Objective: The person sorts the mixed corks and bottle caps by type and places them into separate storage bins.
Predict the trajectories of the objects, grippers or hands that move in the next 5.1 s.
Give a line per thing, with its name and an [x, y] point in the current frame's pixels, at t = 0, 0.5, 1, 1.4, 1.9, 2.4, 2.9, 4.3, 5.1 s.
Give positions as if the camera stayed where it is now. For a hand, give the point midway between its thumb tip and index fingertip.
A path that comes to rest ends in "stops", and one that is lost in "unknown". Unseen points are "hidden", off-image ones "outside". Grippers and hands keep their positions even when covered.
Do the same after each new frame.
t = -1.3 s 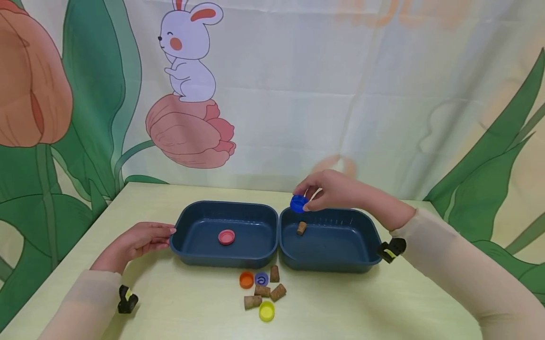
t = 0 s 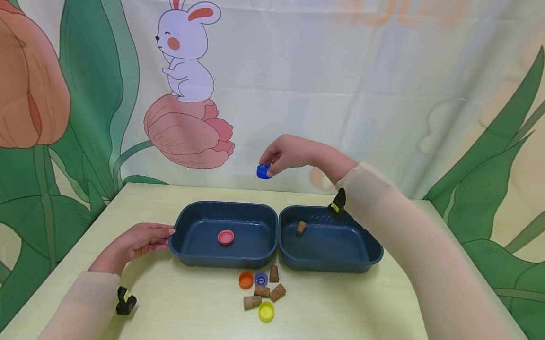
dark blue bottle cap: [264, 172] [247, 170] [238, 181] [234, 191] [236, 205] [235, 213] [235, 223] [241, 233] [241, 233]
right hand: [260, 170] [244, 169] [236, 179] [232, 189] [233, 200] [233, 207] [234, 216] [239, 225] [242, 217]

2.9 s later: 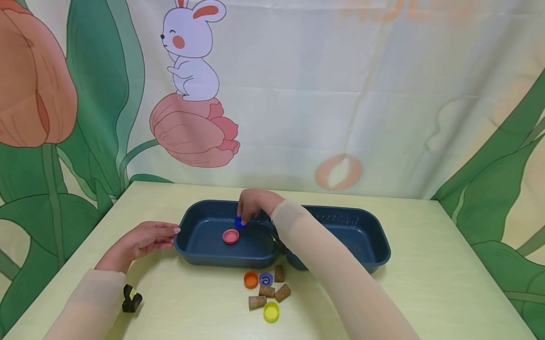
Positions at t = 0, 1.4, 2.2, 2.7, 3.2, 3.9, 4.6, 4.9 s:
dark blue bottle cap: [239, 223] [245, 233] stops
right hand: [239, 215] [244, 225] [246, 217] [247, 209] [257, 205] [288, 238] [285, 273] [283, 276]

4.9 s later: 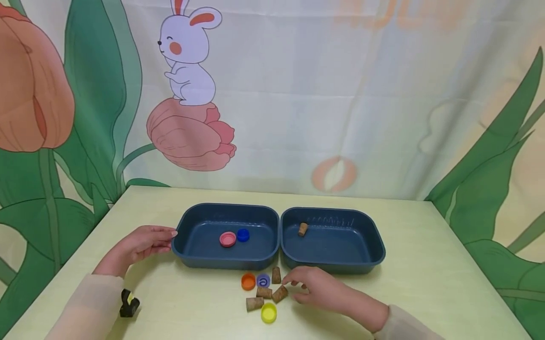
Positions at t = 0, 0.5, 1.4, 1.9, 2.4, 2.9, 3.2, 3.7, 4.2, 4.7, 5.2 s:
brown cork: [280, 294] [280, 294] [280, 294] [283, 292] [294, 288] [307, 285] [314, 283] [325, 272] [328, 251] [328, 227] [330, 215]
right hand: [280, 277] [278, 277] [277, 278] [280, 277] [289, 274] [300, 271] [307, 269] [317, 261] [321, 242] [321, 219] [322, 208]

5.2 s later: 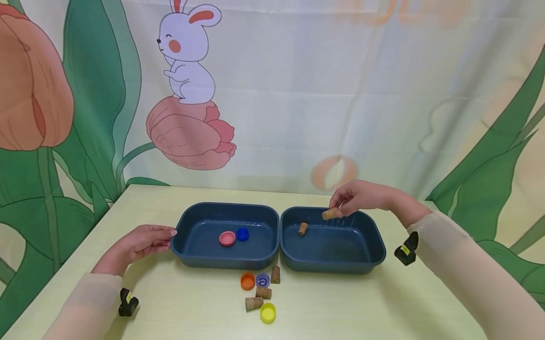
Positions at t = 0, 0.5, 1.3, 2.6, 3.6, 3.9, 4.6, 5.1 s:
brown cork: [330, 214] [329, 216] [325, 228] [322, 237] stops
right hand: [322, 207] [320, 210] [315, 219] [312, 229] [312, 230] [313, 231] [315, 224] [327, 204]

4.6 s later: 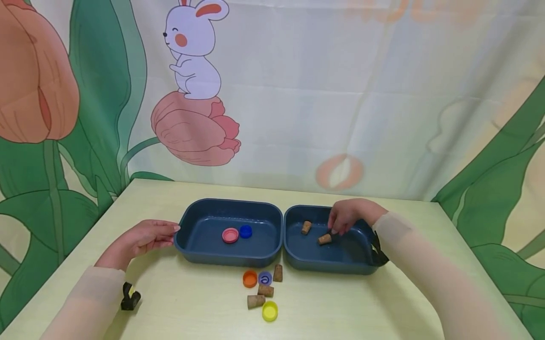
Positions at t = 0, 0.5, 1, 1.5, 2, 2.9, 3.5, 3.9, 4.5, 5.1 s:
brown cork: [278, 273] [278, 273] [278, 273] [278, 273] [278, 273] [278, 273] [278, 274] [277, 276] [286, 286] [301, 291]
right hand: [319, 223] [331, 203] [340, 211] [324, 234] [295, 260] [277, 264] [273, 267] [273, 269] [281, 272] [293, 279]

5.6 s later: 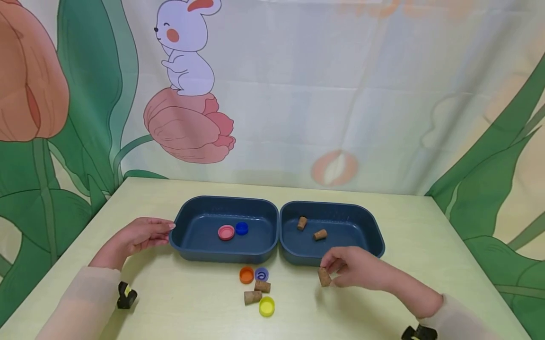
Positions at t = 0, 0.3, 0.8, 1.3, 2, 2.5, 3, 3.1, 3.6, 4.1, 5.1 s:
brown cork: [324, 277] [336, 261] [345, 244] [348, 223] [345, 202] [337, 211] [336, 221] [336, 224] [338, 230] [341, 234] [340, 236]
right hand: [313, 266] [325, 252] [333, 236] [335, 218] [332, 198] [326, 206] [324, 216] [325, 218] [326, 223] [329, 227] [329, 227]

